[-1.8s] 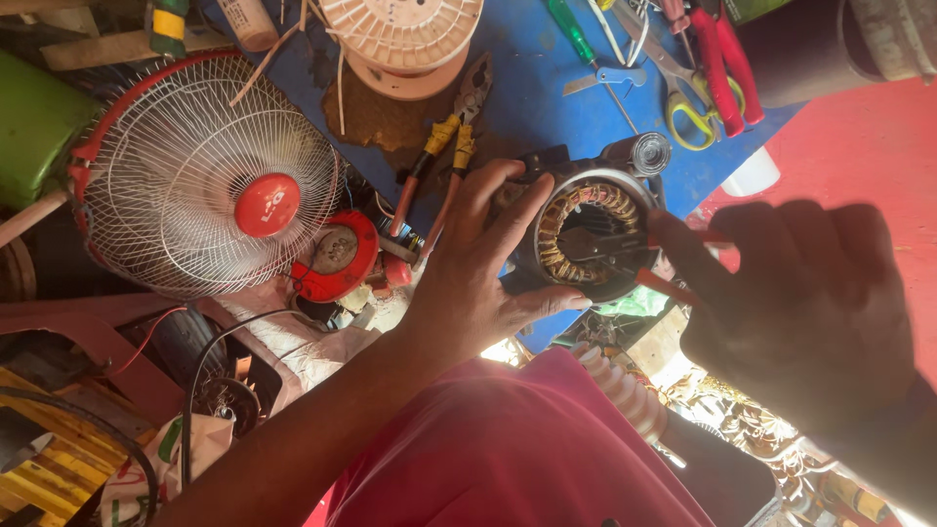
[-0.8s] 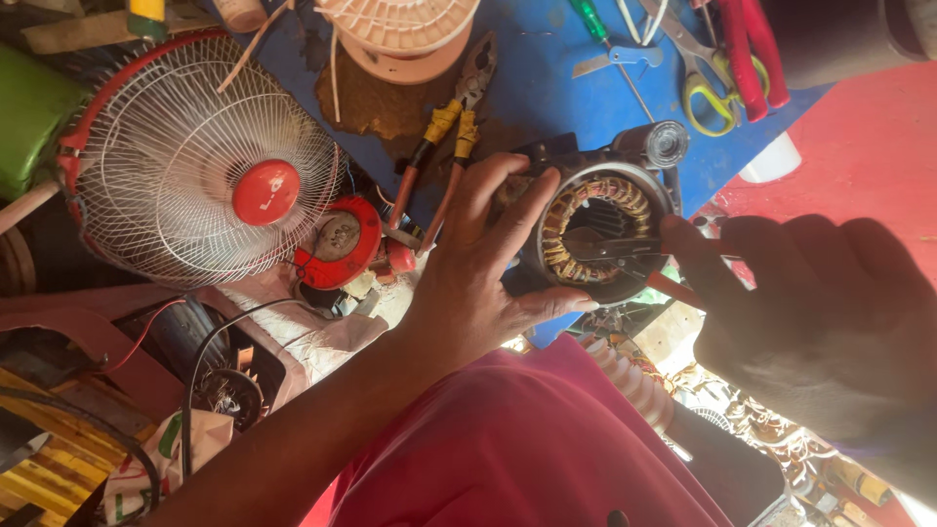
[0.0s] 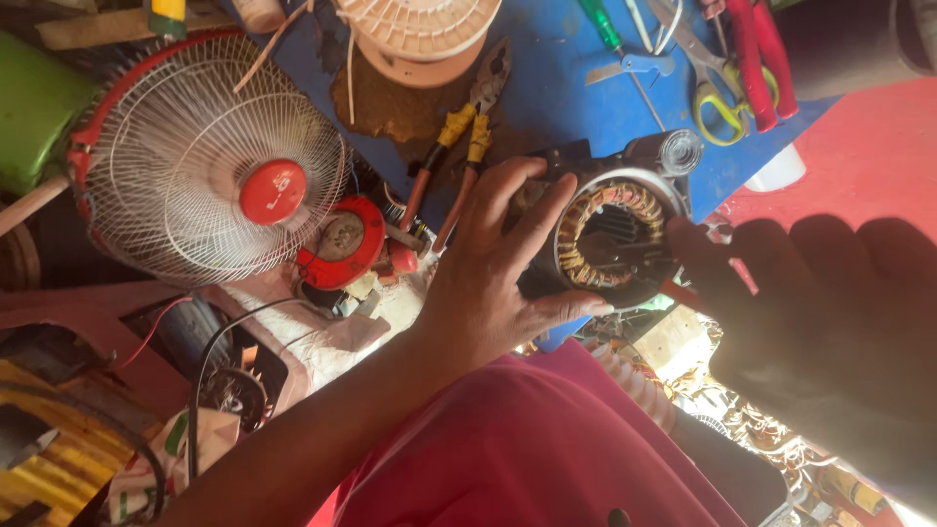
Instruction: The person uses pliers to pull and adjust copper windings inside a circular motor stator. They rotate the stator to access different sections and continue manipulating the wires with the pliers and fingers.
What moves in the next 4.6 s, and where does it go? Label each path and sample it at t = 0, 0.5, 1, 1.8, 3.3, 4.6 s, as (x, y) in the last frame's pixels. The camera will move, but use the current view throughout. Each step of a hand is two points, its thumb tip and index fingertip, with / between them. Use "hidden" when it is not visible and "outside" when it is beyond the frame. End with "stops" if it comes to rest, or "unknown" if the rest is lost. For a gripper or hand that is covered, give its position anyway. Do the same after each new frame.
motor stator with copper windings: (615, 231) (602, 228) (625, 238) (628, 225) (623, 224) (613, 267)
orange-red handled cutting pliers: (671, 271) (661, 271) (721, 317) (695, 311) (701, 251) (683, 310)
left hand: (600, 312)/(569, 177) (596, 307)/(562, 177) (570, 361)/(571, 185) (595, 363)/(569, 195) (587, 369)/(569, 197) (524, 305)/(589, 183)
right hand: (741, 278)/(693, 223) (710, 268)/(691, 225) (768, 396)/(733, 312) (747, 370)/(701, 326) (811, 281)/(726, 267) (737, 378)/(722, 292)

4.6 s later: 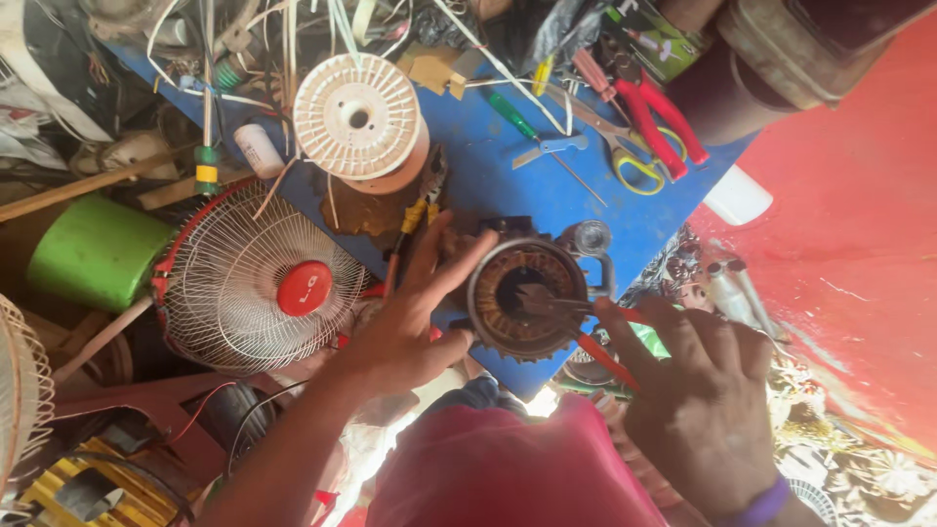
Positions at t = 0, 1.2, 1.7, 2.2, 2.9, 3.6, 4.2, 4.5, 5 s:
orange-red handled cutting pliers: (584, 322) (573, 336) (562, 333) (558, 330) (562, 324) (556, 321) (554, 329) stops
left hand: (461, 337)/(489, 233) (503, 336)/(494, 246) (498, 332)/(490, 243) stops
right hand: (648, 377)/(605, 301) (604, 370)/(584, 310) (618, 387)/(575, 307) (616, 385)/(573, 305) (590, 375)/(578, 306) (608, 363)/(567, 308) (591, 362)/(557, 315) (581, 395)/(547, 317) (598, 391)/(552, 312)

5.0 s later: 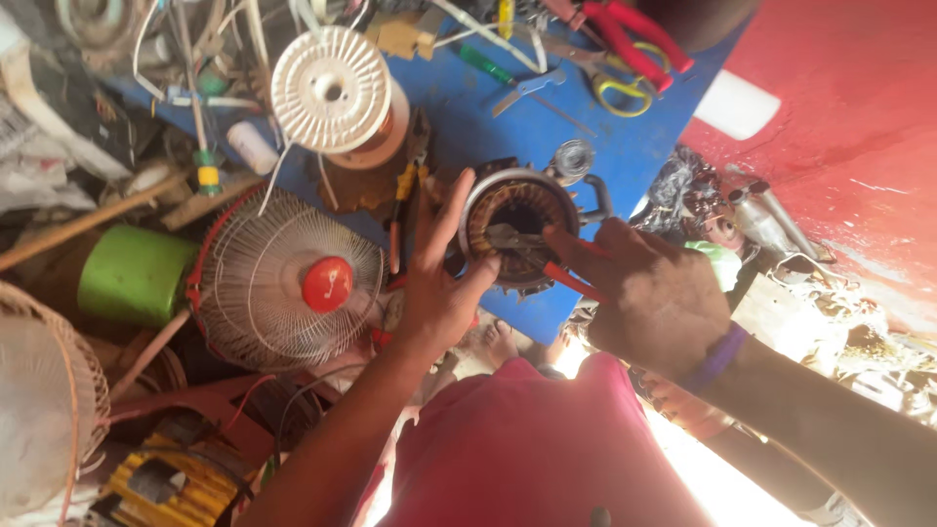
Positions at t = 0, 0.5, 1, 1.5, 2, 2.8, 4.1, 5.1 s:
orange-red handled cutting pliers: (552, 253) (570, 248) (566, 245) (556, 247) (555, 238) (586, 252) (576, 261) (559, 257)
left hand: (493, 262)/(469, 172) (493, 263)/(477, 170) (491, 263)/(473, 171) (488, 259)/(471, 172) (482, 263)/(466, 170) (497, 228)/(489, 174) (495, 220)/(482, 165) (463, 206)/(480, 175)
right hand: (609, 305)/(548, 234) (613, 307)/(570, 223) (580, 279)/(561, 217) (592, 267)/(548, 218) (614, 270)/(553, 220) (623, 306)/(591, 230) (608, 305)/(577, 231) (591, 297)/(559, 229)

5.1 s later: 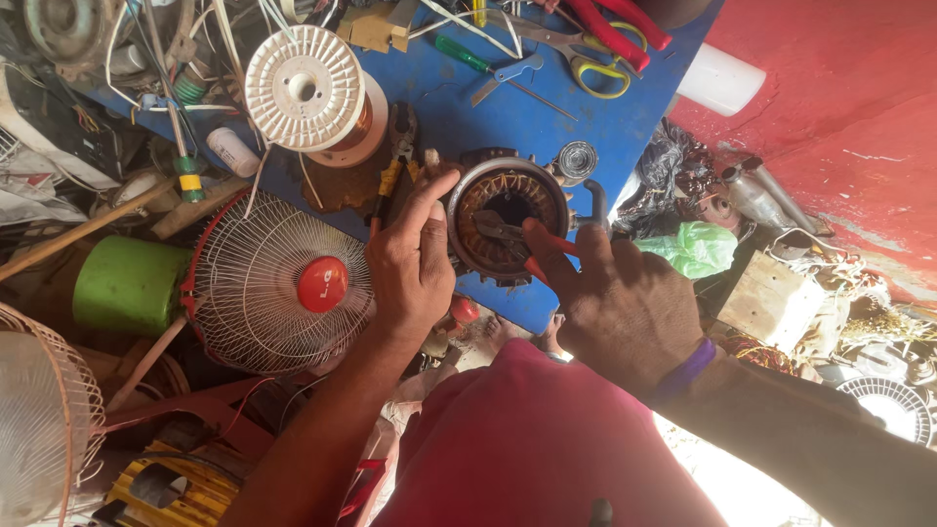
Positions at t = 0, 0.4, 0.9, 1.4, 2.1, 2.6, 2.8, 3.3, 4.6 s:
orange-red handled cutting pliers: (534, 247) (525, 247) (555, 253) (546, 243) (548, 246) (568, 254) (571, 258) (567, 253) (537, 245)
left hand: (434, 203)/(450, 170) (444, 208)/(452, 176) (477, 219)/(460, 183) (469, 220)/(460, 187) (458, 214)/(461, 189) (480, 216)/(456, 190) (484, 210)/(461, 186) (471, 221)/(466, 195) (455, 206)/(443, 191)
right hand: (570, 286)/(532, 219) (562, 313)/(528, 219) (593, 323)/(556, 229) (577, 308)/(541, 216) (583, 292)/(533, 214) (610, 328)/(576, 223) (609, 339)/(577, 226) (597, 316)/(570, 224) (582, 300)/(533, 221)

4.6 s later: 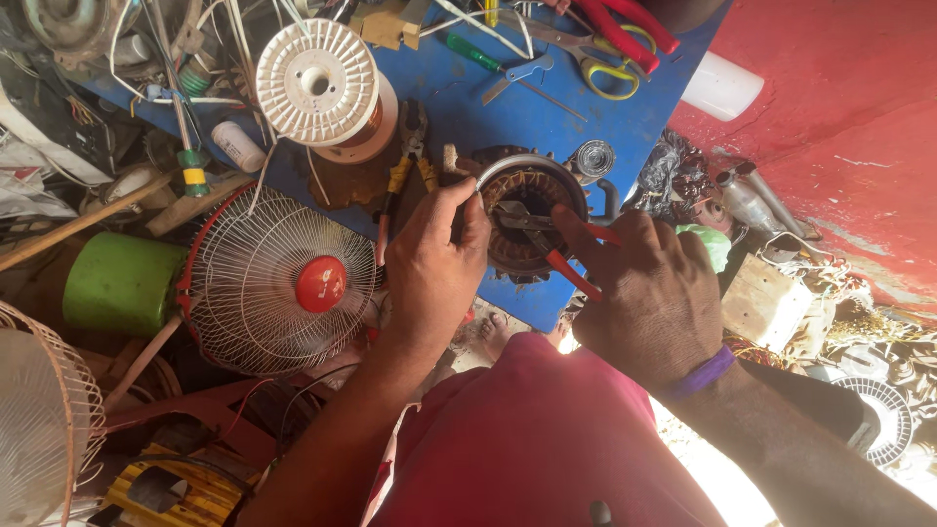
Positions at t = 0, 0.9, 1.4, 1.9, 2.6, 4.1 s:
motor stator with copper windings: (529, 211) (518, 209) (516, 210) (512, 205) (510, 210) (555, 212)
orange-red handled cutting pliers: (559, 239) (538, 225) (540, 228) (543, 223) (547, 228) (628, 272)
left hand: (477, 199)/(467, 183) (468, 201)/(464, 185) (456, 203)/(467, 186) (453, 193)/(466, 182) (452, 193)/(464, 185) (518, 200)/(502, 174)
right hand: (602, 294)/(557, 214) (575, 272)/(543, 197) (573, 279)/(550, 194) (579, 290)/(542, 189) (601, 299)/(548, 197) (672, 348)/(646, 244)

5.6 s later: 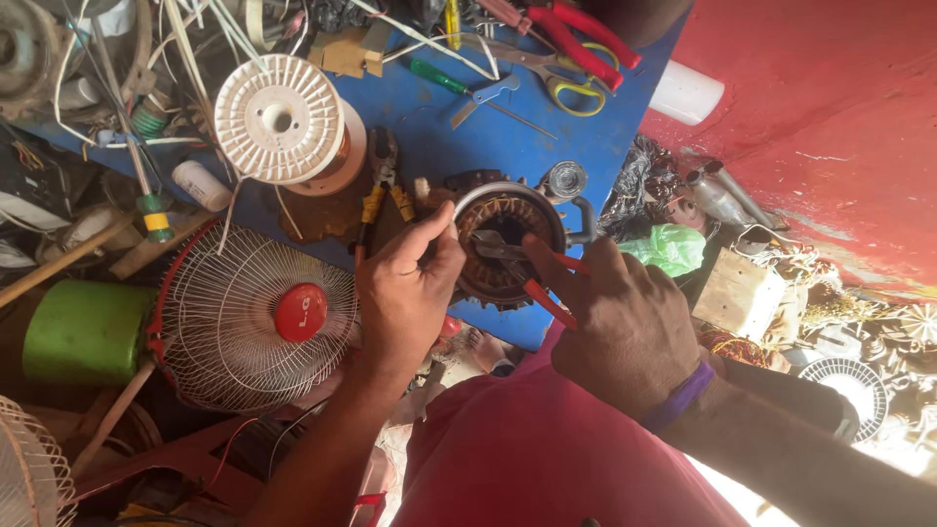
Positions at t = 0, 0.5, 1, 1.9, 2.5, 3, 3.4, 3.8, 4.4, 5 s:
motor stator with copper windings: (507, 242) (505, 238) (498, 238) (491, 233) (489, 236) (492, 237) (482, 236) (481, 240) (499, 239) (515, 237)
orange-red handled cutting pliers: (536, 268) (528, 267) (520, 270) (515, 273) (514, 253) (508, 254) (520, 258) (526, 261) (579, 284) (613, 307)
left hand: (451, 232)/(446, 202) (454, 232)/(445, 202) (448, 228)/(440, 201) (447, 229)/(438, 199) (445, 229)/(435, 202) (446, 231)/(438, 205) (421, 227)/(424, 197) (422, 232)/(429, 200) (466, 239)/(459, 219) (461, 241)/(462, 219)
right hand: (579, 316)/(526, 242) (557, 313)/(526, 239) (540, 312)/(513, 240) (537, 306)/(512, 242) (543, 275)/(499, 227) (541, 306)/(506, 225) (571, 311)/(508, 226) (566, 313)/(510, 227) (609, 345)/(586, 258) (637, 370)/(623, 279)

